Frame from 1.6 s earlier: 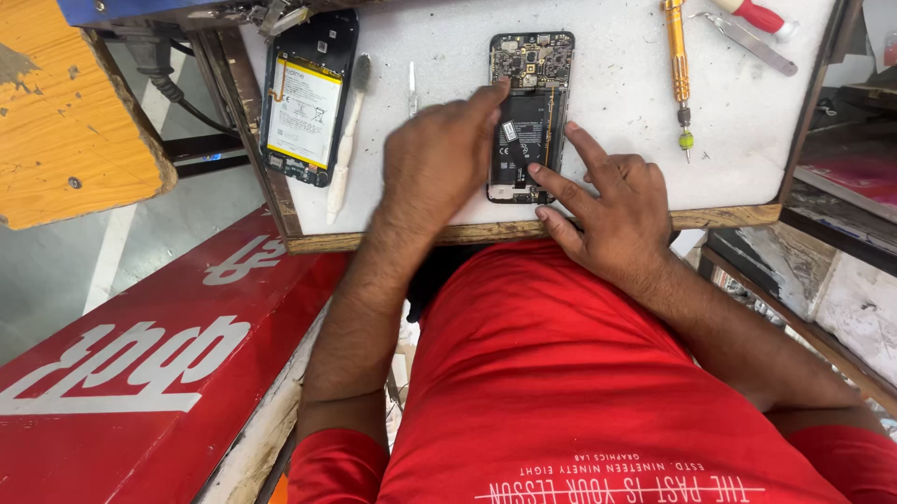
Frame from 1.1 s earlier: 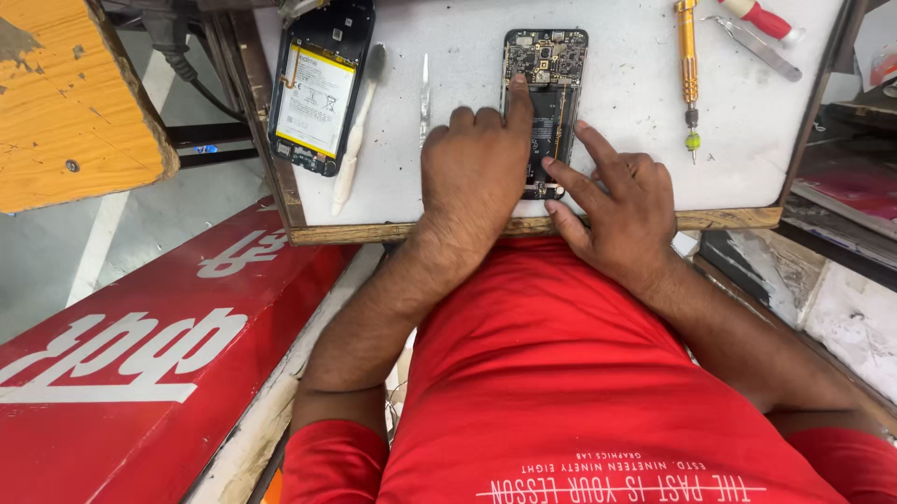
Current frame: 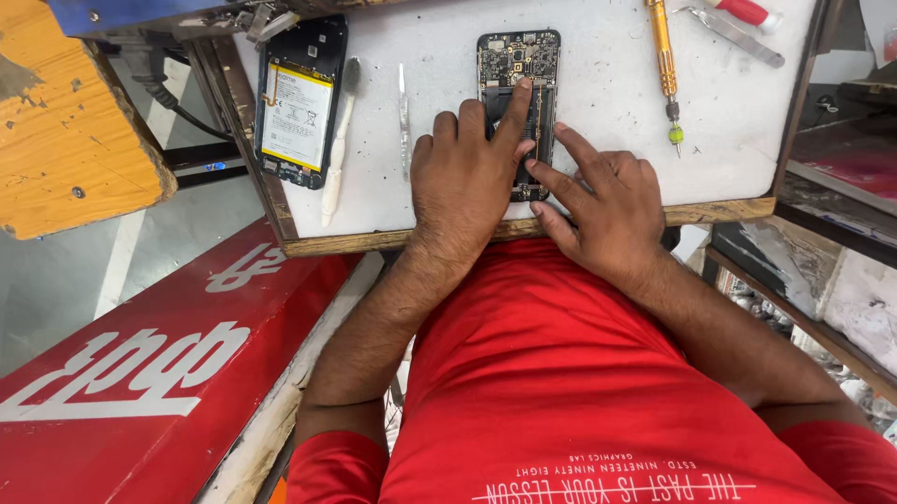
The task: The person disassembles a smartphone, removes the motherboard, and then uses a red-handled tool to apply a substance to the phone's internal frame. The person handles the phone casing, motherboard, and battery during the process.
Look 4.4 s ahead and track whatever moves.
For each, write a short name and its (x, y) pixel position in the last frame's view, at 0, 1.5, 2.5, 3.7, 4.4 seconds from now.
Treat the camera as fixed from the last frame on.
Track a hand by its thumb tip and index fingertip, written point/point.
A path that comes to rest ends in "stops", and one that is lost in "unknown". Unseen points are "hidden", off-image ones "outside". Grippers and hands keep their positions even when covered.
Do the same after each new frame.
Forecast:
opened smartphone with exposed motherboard and black battery: (519, 115) (530, 105) (523, 116) (570, 109) (571, 109)
left hand: (528, 145)/(522, 82) (555, 160)/(552, 79) (545, 148)/(559, 124) (560, 125)/(540, 120) (564, 124)/(545, 116)
right hand: (537, 206)/(532, 166) (616, 173)/(607, 166) (564, 195)/(570, 156) (557, 198)/(564, 162) (557, 199)/(567, 164)

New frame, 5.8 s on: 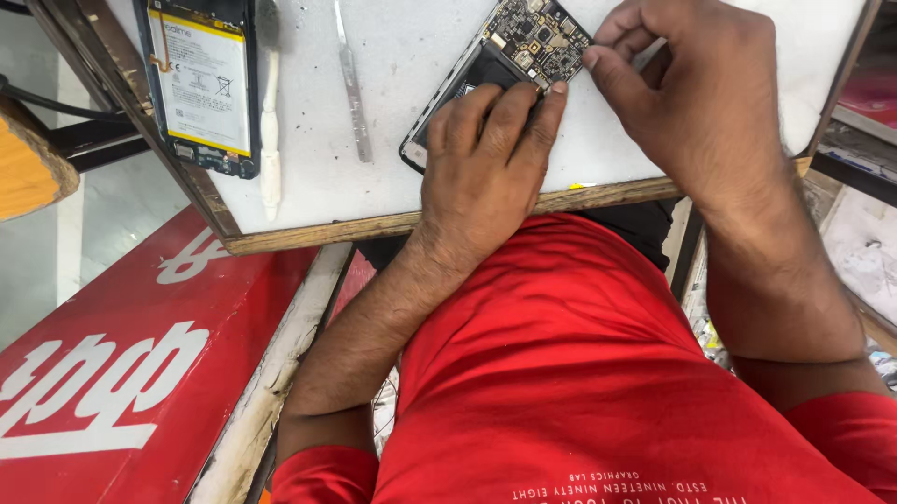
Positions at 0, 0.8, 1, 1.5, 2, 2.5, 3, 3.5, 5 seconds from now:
opened smartphone with exposed motherboard and black battery: (496, 81) (508, 82) (510, 83) (514, 86) (511, 81) (571, 106) (562, 244) (545, 247) (518, 242)
left hand: (539, 136)/(557, 90) (552, 135)/(571, 91) (555, 140)/(572, 92) (561, 134)/(574, 90) (555, 126)/(573, 75) (591, 160)/(538, 94) (591, 261)/(585, 217) (575, 265)/(575, 212) (555, 242)/(551, 202)
right hand: (600, 55)/(611, 47) (602, 60)/(615, 46) (604, 61)/(624, 53) (604, 61)/(626, 54) (606, 58)/(626, 46) (611, 138)/(605, 92) (607, 273)/(588, 244) (594, 277)/(578, 249) (569, 263)/(559, 243)

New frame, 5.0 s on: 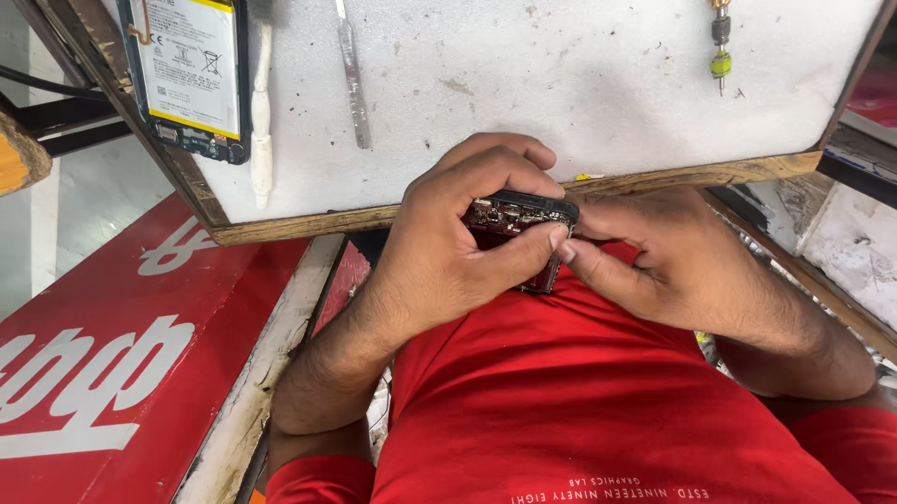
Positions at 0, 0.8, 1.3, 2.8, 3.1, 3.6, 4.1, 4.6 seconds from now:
opened smartphone with exposed motherboard and black battery: (519, 235) (521, 235) (522, 239) (550, 194) (557, 211) (555, 175) (539, 79) (518, 83)
left hand: (558, 236)/(555, 194) (554, 235)/(552, 188) (556, 255)/(543, 211) (528, 178)/(533, 142) (540, 195)/(541, 169) (553, 150)/(560, 117) (578, 61)/(578, 6) (390, 76)/(360, 65)
right hand: (569, 258)/(559, 237) (573, 255)/(556, 227) (574, 270)/(560, 245) (612, 203)/(588, 172) (607, 184)/(584, 185) (591, 161)/(583, 168) (612, 92)/(615, 64) (623, 80)/(587, 52)

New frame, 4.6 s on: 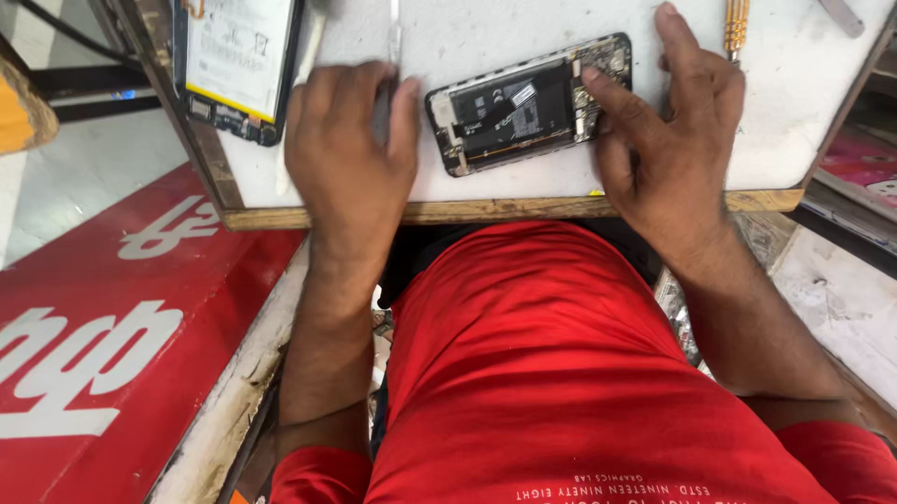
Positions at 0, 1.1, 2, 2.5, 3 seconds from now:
opened smartphone with exposed motherboard and black battery: (527, 105) (524, 48) (521, 57) (520, 82) (538, 49)
straight metal tweezers: (394, 42) (383, 52) (371, 95) stops
left hand: (410, 82)/(383, 69) (387, 61)/(390, 34) (503, 132)/(483, 55) (516, 154)/(488, 84) (545, 144)/(500, 68)
right hand: (623, 113)/(594, 83) (606, 58)/(595, 21) (614, 88)/(613, 44) (569, 107)/(601, 34) (574, 118)/(595, 56)

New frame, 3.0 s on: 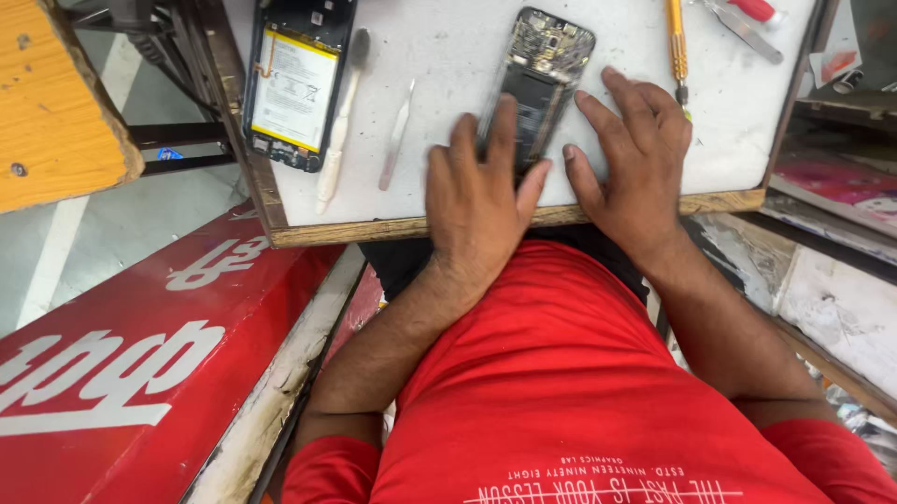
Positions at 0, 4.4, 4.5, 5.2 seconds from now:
blue phone back cover: hidden outside outside (467, 38)
right hand: (571, 151)/(583, 97) (544, 168)/(539, 135) stops

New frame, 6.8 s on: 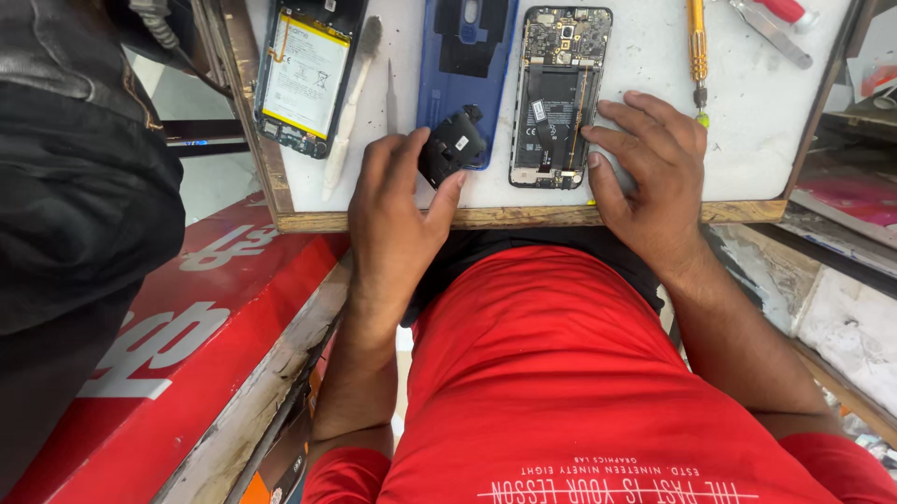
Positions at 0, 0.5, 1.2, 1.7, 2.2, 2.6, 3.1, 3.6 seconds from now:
black plastic motherboard cover plate: (453, 147) (423, 122) (642, 129) (644, 117) (655, 112) stops
small narrow black speaker module: hidden (453, 127) (453, 127) (454, 129) (461, 131) (469, 121) (486, 95) (519, 95)
left hand: (459, 179)/(422, 130) (419, 145)/(432, 128) (561, 174)/(558, 128) (436, 153)/(415, 126) (449, 148)/(440, 132) (458, 140)/(450, 112) (461, 133)/(451, 90) (446, 121)/(424, 89)
right hand: (595, 156)/(590, 135) (581, 166)/(582, 133) (661, 130)/(674, 101) (672, 134)/(665, 120) (613, 170)/(601, 160) (503, 134)/(502, 94) (512, 86)/(509, 82) (548, 92)/(547, 84)

